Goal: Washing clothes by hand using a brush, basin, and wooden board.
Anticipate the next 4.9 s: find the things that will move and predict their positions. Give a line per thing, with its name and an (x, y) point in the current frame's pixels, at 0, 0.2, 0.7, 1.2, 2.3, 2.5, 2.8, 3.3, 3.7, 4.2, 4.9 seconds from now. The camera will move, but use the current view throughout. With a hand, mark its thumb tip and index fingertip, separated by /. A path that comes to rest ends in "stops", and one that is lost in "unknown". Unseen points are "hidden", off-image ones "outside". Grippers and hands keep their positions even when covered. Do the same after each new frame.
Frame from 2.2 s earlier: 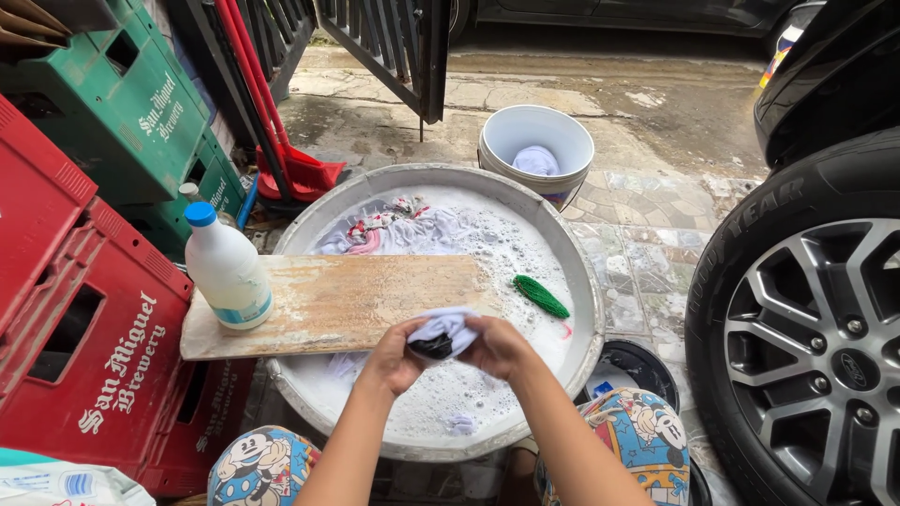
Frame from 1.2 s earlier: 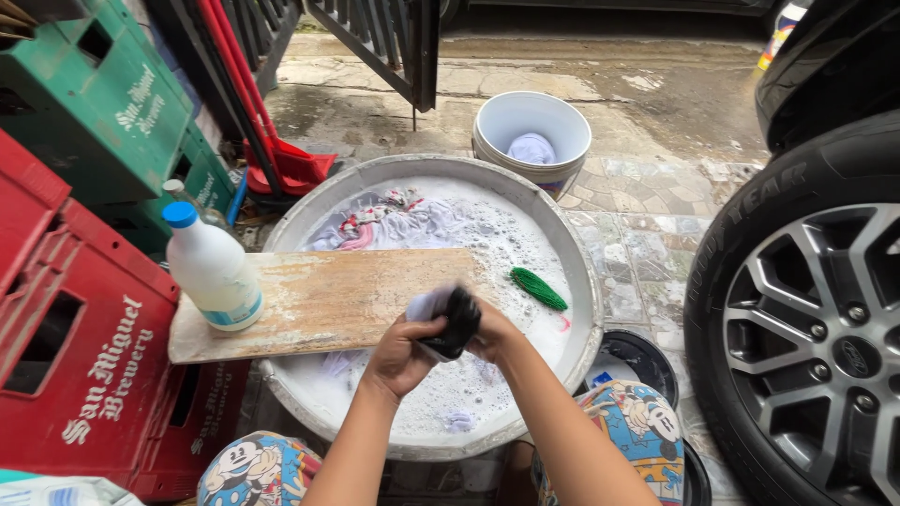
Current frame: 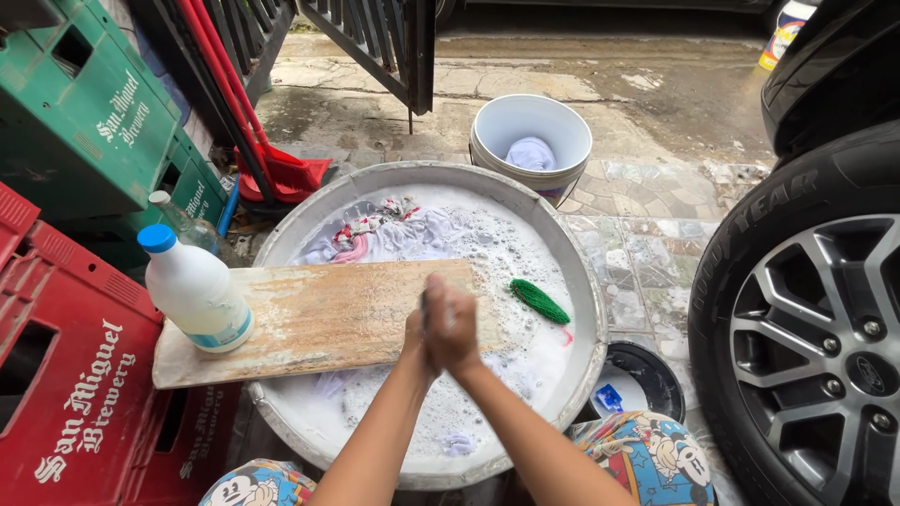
white sock with black sole: (429, 320) (448, 333) (449, 297) (427, 319) (437, 306) (416, 318) (426, 311) (426, 311) (417, 316) stops
green scrub brush: (539, 301) (539, 301) (539, 301) (525, 273) (376, 285) (425, 260) (401, 271) (466, 255) (447, 265) (443, 269) (442, 258)
left hand: (427, 284)/(448, 309) (450, 303)/(468, 317) (406, 298)/(407, 294) (391, 318)/(374, 325) (378, 316)/(366, 325) (375, 315)/(364, 324) (377, 316)/(364, 323) (376, 315)/(362, 320) (370, 312)/(360, 323) stops
right hand: (430, 286)/(424, 319) (462, 280)/(454, 323) (506, 256)/(502, 282) (523, 303)/(557, 297) (413, 314)/(415, 296) (445, 301)/(446, 281) (413, 314)/(412, 296) (466, 288)/(475, 275) (456, 299)/(464, 291) (447, 304)/(463, 293) (448, 291)/(457, 281)

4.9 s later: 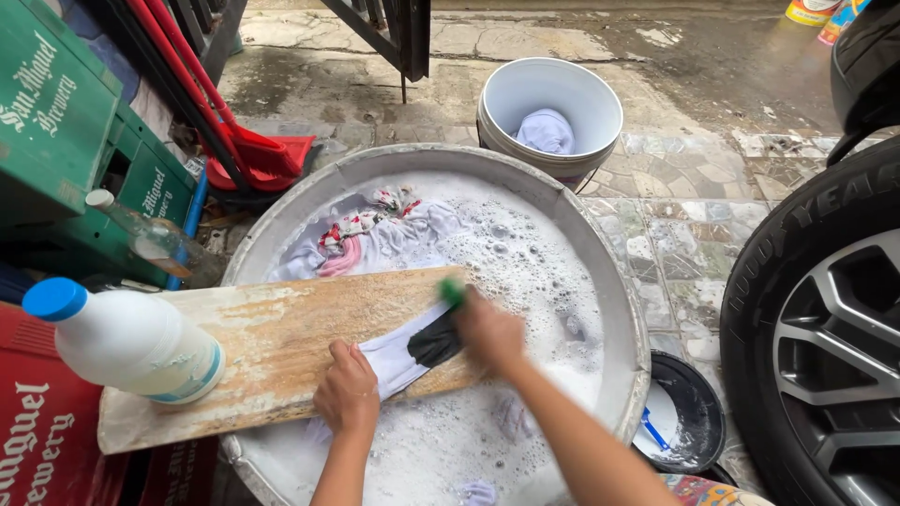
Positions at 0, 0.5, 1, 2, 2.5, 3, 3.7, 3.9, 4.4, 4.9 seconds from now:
white sock with black sole: (415, 349) (432, 333) (422, 331) (427, 334) (424, 337) (431, 334) (436, 327) (452, 323) (455, 344) (460, 367)
green scrub brush: (453, 292) (477, 287) (581, 295) (483, 289) (480, 288) (416, 310) (507, 279) (562, 293) stops
left hand: (358, 348)/(349, 361) (383, 323)/(374, 331) (383, 354)/(373, 359) (381, 349)/(377, 361) (371, 346)/(373, 358) (367, 346)/(369, 354) (367, 346)/(370, 359) (415, 358)/(418, 363) (421, 450)/(423, 434) (434, 342)/(455, 378)
right hand: (456, 315)/(466, 299) (476, 306)/(492, 287) (572, 312)/(594, 296) (479, 298)/(483, 288) (469, 298)/(472, 286) (431, 320)/(435, 314) (509, 291)/(517, 274) (489, 300)/(484, 282) (475, 427)/(468, 405) (489, 317)/(465, 339)

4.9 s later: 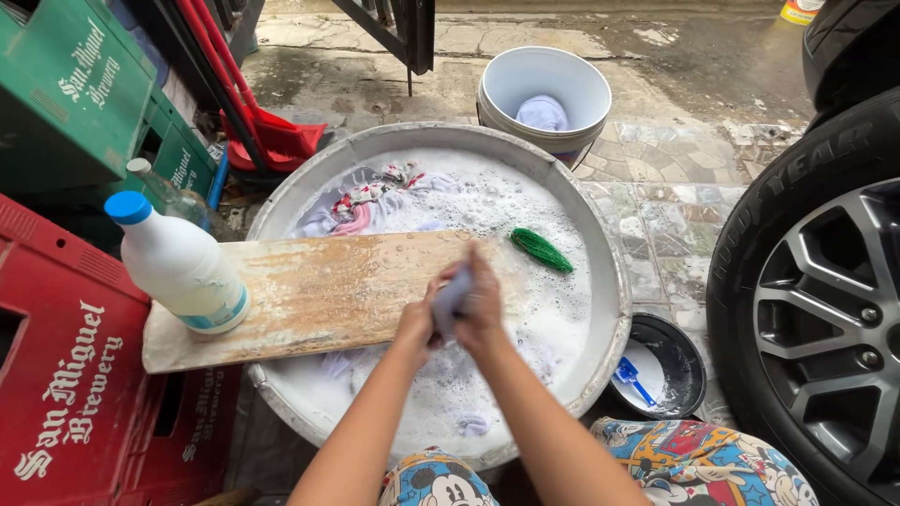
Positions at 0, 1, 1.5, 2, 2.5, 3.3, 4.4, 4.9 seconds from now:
white sock with black sole: (450, 299) (448, 362) (491, 286) (500, 265) (492, 306) hidden hidden hidden
pale lavender cloth: hidden hidden hidden hidden hidden (525, 353) (435, 351) (442, 363)
left hand: (429, 281)/(447, 313) (420, 386)/(438, 366) (490, 294)/(488, 277) (504, 217)/(502, 250) (485, 248)/(493, 272) (498, 277)/(500, 290) (409, 355)/(418, 335) (421, 374)/(419, 360)
right hand: (475, 252)/(455, 271) (474, 369)/(461, 362) (492, 253)/(462, 269) (497, 227)/(477, 251) (503, 255)/(479, 278) (507, 263)/(498, 272) (467, 375)/(477, 355) (450, 355)/(464, 339)

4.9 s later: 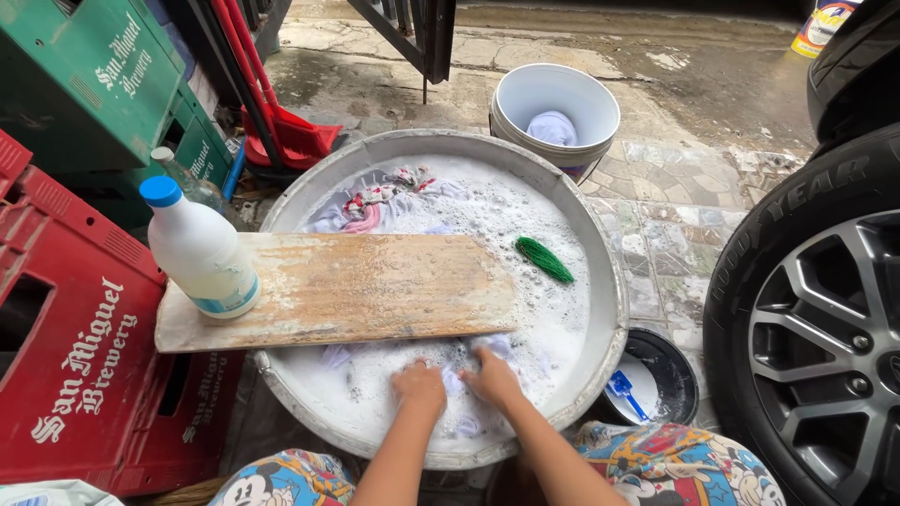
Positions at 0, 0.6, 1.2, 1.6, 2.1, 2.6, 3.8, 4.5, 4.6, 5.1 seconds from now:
green scrub brush: (544, 259) (544, 259) (544, 259) (544, 259) (544, 259) (544, 259) (420, 275) (407, 284) (425, 276) (455, 257)
beige foot sock with black strap: (469, 353) (461, 342) (485, 313) (474, 323) (503, 271) (443, 289) (443, 280) (442, 271) (433, 277) (424, 284)
pale lavender cloth: (454, 379) (456, 399) stops
left hand: (433, 389)/(430, 375) (463, 360)/(468, 349) (424, 195)/(440, 192) (409, 280)/(400, 252) (459, 279)/(458, 284) (407, 298)/(399, 302) (400, 300)/(390, 304) (387, 292)/(391, 287) (387, 294)/(393, 291) (385, 296)/(382, 290)
right hand: (463, 371)/(477, 356) (467, 348)/(459, 336) (478, 336)/(476, 338) (495, 299)/(486, 316) (547, 231)/(530, 246) (498, 261)/(500, 254) (420, 278)/(425, 268) (411, 288)/(417, 280) (431, 280)/(433, 273) (450, 257)/(455, 259)

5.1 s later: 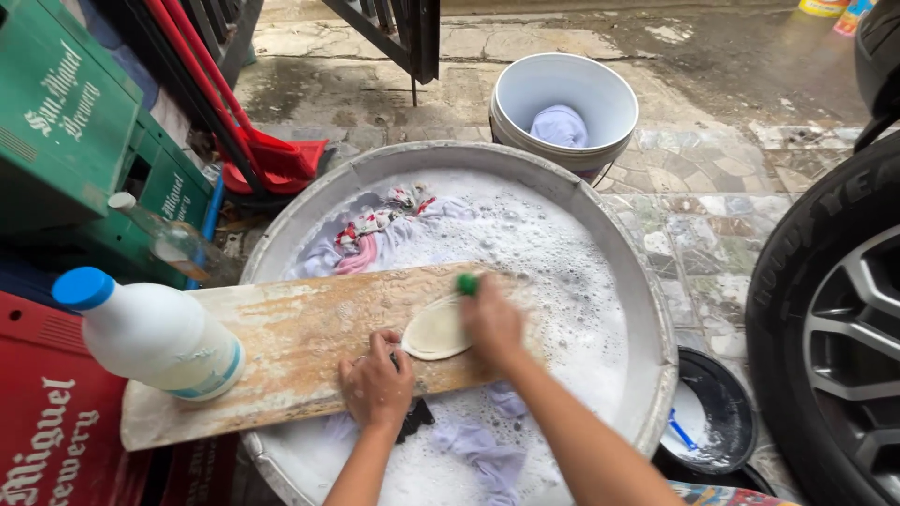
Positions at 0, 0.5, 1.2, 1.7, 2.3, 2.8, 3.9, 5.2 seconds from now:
green scrub brush: (468, 285) (407, 325) (471, 297) (584, 304) (438, 300) (425, 337) (407, 332) (571, 299)
beige foot sock with black strap: (437, 327) (456, 311) (441, 322) (445, 325) (427, 331) (456, 318) (457, 319) (461, 325)
left hand: (394, 346)/(390, 339) (393, 343)/(391, 337) (393, 364)/(408, 336) (425, 426)/(419, 346) (430, 427)/(414, 349) (429, 416)/(412, 352) (432, 398)/(406, 343) (442, 321)/(443, 326)
right hand: (463, 292)/(470, 292) (424, 327)/(427, 305) (476, 307)/(491, 283) (572, 314)/(597, 299) (447, 307)/(454, 299) (426, 346)/(434, 324) (411, 347)/(418, 329) (562, 307)/(578, 297)

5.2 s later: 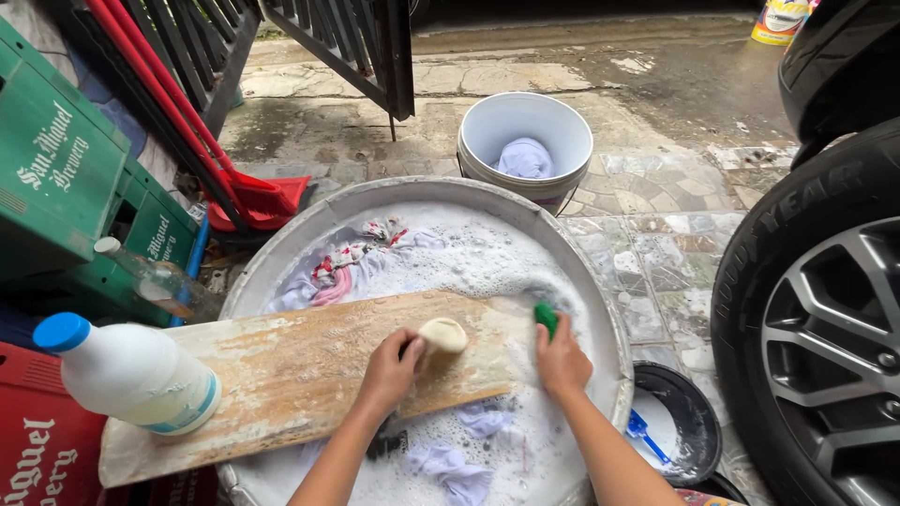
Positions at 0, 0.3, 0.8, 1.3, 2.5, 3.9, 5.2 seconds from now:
green scrub brush: (546, 318) (566, 318) (437, 327) (463, 316) (500, 314) hidden hidden
beige foot sock with black strap: (440, 344) (439, 345) (428, 358) (431, 354) (440, 352) (480, 324) (470, 329)
left hand: (421, 341)/(423, 346) (403, 370)/(405, 370) (402, 381)/(391, 388) (402, 378)/(392, 394) (415, 386)/(407, 388) (452, 302)/(445, 299) (494, 269)/(500, 258)
right hand: (539, 326)/(555, 316) (556, 327)/(579, 317) (435, 345)/(436, 328) (460, 327)/(472, 317) (496, 337)/(511, 304) (517, 288)/(497, 307) (475, 315)/(448, 313)

